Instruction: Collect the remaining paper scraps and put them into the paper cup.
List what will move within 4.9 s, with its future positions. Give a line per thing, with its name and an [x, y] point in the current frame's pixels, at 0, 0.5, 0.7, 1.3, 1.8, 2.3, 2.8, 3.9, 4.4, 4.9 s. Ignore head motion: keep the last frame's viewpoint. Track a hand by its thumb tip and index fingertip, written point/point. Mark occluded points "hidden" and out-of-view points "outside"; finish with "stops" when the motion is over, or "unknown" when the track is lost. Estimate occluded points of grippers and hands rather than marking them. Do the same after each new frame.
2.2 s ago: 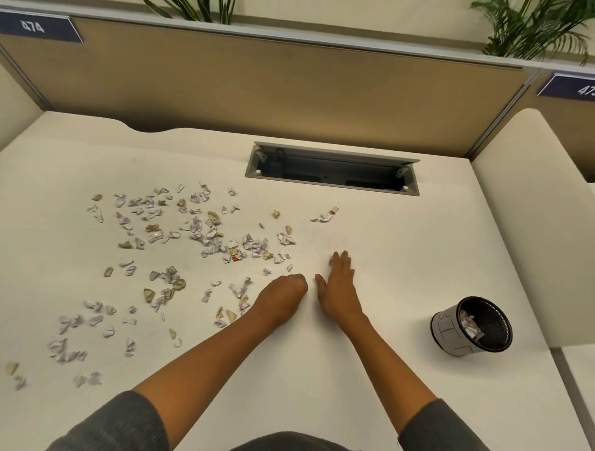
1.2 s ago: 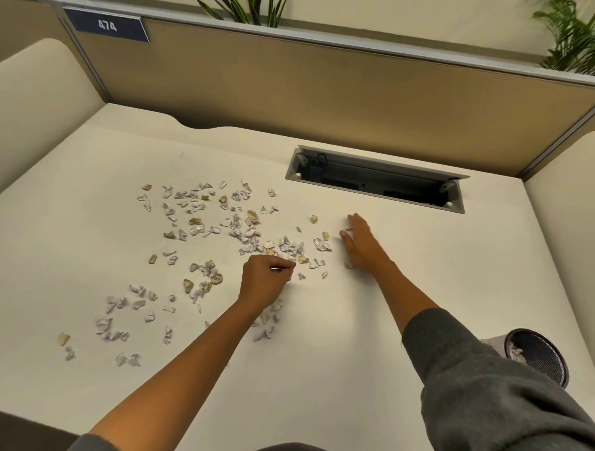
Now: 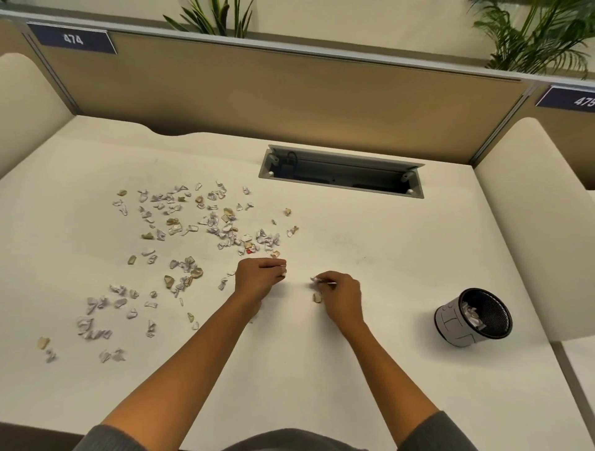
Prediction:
bunch of crumpled paper scraps: [321, 283] [335, 301] [338, 302] [374, 302] [377, 310] [378, 311] [360, 309] [490, 300] [477, 318] hidden
left hand: [284, 271]/[284, 264] [324, 281]/[329, 273] [344, 287]/[351, 279] [335, 308]/[326, 280] [328, 297]/[330, 294] [327, 305]/[330, 307] [353, 297]/[360, 298] [330, 313]/[327, 271] stops
right hand: [326, 288]/[316, 283] [337, 287]/[330, 291] [338, 288]/[331, 284] [372, 290]/[371, 288] [376, 297]/[376, 296] [377, 299]/[377, 297] [360, 298]/[353, 290] [494, 286]/[491, 278] [520, 302]/[504, 286] [483, 296]/[480, 279]

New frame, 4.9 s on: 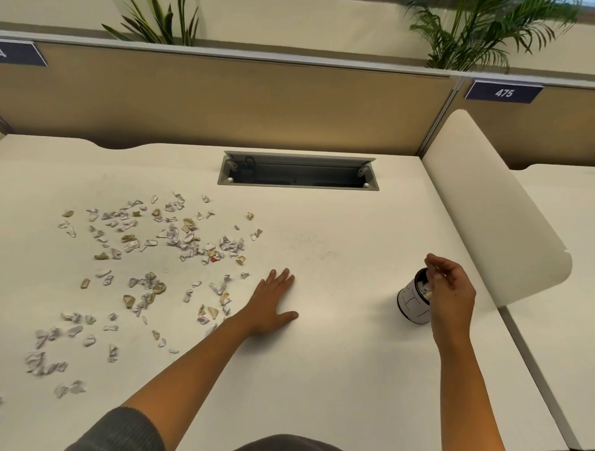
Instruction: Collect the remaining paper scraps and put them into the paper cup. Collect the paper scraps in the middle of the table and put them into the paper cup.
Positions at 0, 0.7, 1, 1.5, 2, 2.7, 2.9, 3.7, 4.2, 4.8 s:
bunch of crumpled paper scraps: [192, 250] [192, 250] [194, 247] [195, 256] [182, 261] [216, 272] [227, 274] [298, 271] [413, 283] [430, 291]
bunch of white paper scraps: [232, 245] [232, 245] [232, 245] [232, 245] [222, 254] [266, 275] [289, 285] [449, 282] [435, 292] hidden
left hand: [296, 310]/[292, 273] [221, 265]/[221, 241] [202, 259]/[213, 244] [195, 257]/[201, 254] [187, 260]/[191, 256] [226, 270]/[227, 267] [238, 274]/[239, 270] [312, 273]/[314, 271] [420, 287]/[419, 285] [412, 262]/[423, 256]
right hand: [434, 274]/[430, 258] [323, 270]/[316, 264] [301, 272]/[293, 267] [237, 257]/[232, 250] [214, 259]/[214, 247] [264, 276]/[255, 272] [289, 285]/[284, 278] [451, 276]/[444, 265] [460, 288]/[456, 276] [459, 287]/[455, 275]

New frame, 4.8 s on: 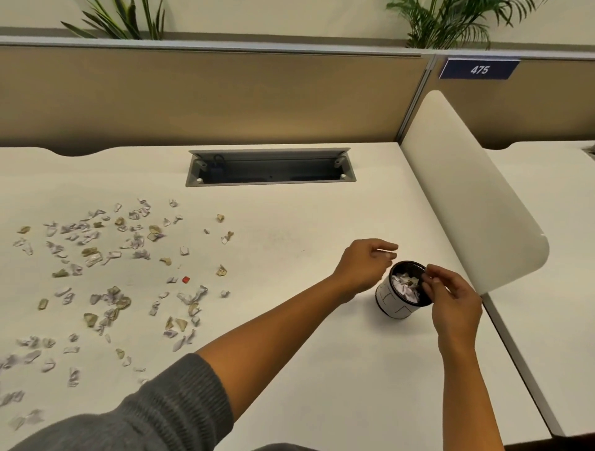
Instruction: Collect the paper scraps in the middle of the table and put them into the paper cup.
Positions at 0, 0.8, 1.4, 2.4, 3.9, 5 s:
handful of white and tan paper scraps: [184, 316] [187, 316] [189, 315] [185, 313] [220, 313] [237, 311]
left hand: [384, 257]/[395, 250] [210, 284]/[197, 262] [197, 330]/[187, 295] [157, 310]/[155, 304] [197, 303]/[196, 296] [164, 339]/[166, 333]
right hand: [434, 280]/[429, 268] [327, 262]/[317, 256] [290, 277]/[279, 273] [210, 281]/[213, 271] [220, 291]/[218, 300] [234, 295]/[228, 292]

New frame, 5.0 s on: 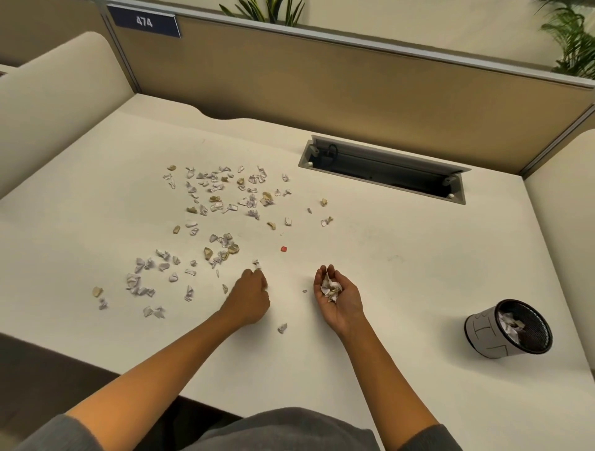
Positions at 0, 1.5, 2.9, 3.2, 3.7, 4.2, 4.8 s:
handful of white and tan paper scraps: [330, 288] [343, 298] [346, 302] [348, 302] [346, 305] [414, 304] [529, 322]
left hand: [263, 289]/[264, 286] [299, 295]/[303, 282] [290, 296]/[296, 290] [292, 297]/[297, 287] [349, 298]/[352, 296] [343, 287]/[340, 289] [321, 289]/[320, 291]
right hand: [329, 273]/[326, 269] [343, 283]/[339, 278] [346, 286]/[341, 282] [347, 286]/[343, 282] [344, 285]/[335, 281] [412, 287]/[415, 286] [561, 300]/[539, 293]

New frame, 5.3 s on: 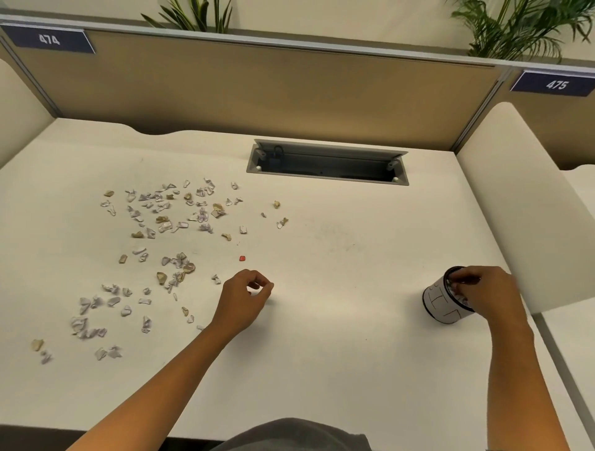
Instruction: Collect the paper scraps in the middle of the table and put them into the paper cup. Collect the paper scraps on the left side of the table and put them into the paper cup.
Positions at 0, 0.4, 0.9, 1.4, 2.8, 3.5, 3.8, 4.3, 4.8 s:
handful of white and olive paper scraps: [176, 270] [176, 270] [179, 260] [186, 269] [167, 266] [208, 266] [248, 280] [262, 280] [267, 282]
left hand: [269, 284]/[267, 287] [228, 272]/[227, 267] [201, 271]/[190, 248] [185, 268]/[193, 267] [177, 268]/[172, 260] [214, 268]/[212, 261] [248, 272]/[246, 264] [236, 262]/[243, 256] [228, 332]/[234, 320]
right hand: [459, 283]/[451, 276] [467, 265]/[456, 260] [342, 248]/[339, 250] [249, 273]/[248, 259] [208, 336]/[190, 328] [255, 280]/[253, 274] [253, 271]/[244, 271] [262, 268]/[257, 265] [268, 271]/[264, 268]

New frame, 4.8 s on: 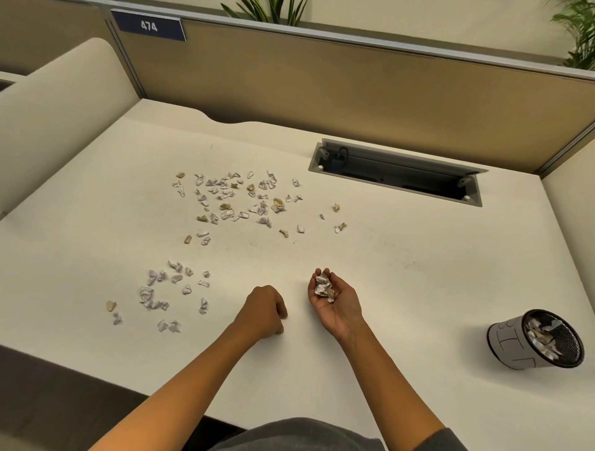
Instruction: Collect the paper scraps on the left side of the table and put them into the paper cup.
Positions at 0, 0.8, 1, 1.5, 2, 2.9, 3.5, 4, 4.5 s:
handful of white and olive paper scraps: [324, 287] [339, 299] [343, 296] [449, 295] [584, 326] [548, 338] hidden hidden hidden
small bunch of paper scraps: hidden hidden [245, 214] [245, 214] [245, 214] [245, 214] [245, 214] [267, 214] [254, 218]
left hand: [279, 330]/[285, 318] [332, 292]/[339, 292] [329, 275]/[341, 273] [330, 311]/[312, 263] [330, 311]/[312, 263] [308, 295]/[305, 264] [268, 217]/[237, 200] [267, 217]/[273, 214] [252, 217]/[256, 223]
right hand: [325, 276]/[322, 272] [337, 282]/[331, 279] [346, 283]/[341, 279] [452, 282]/[452, 278] [592, 313]/[581, 302] [500, 275]/[484, 269] [385, 255]/[371, 256] [343, 230]/[339, 227] [310, 216]/[316, 205]

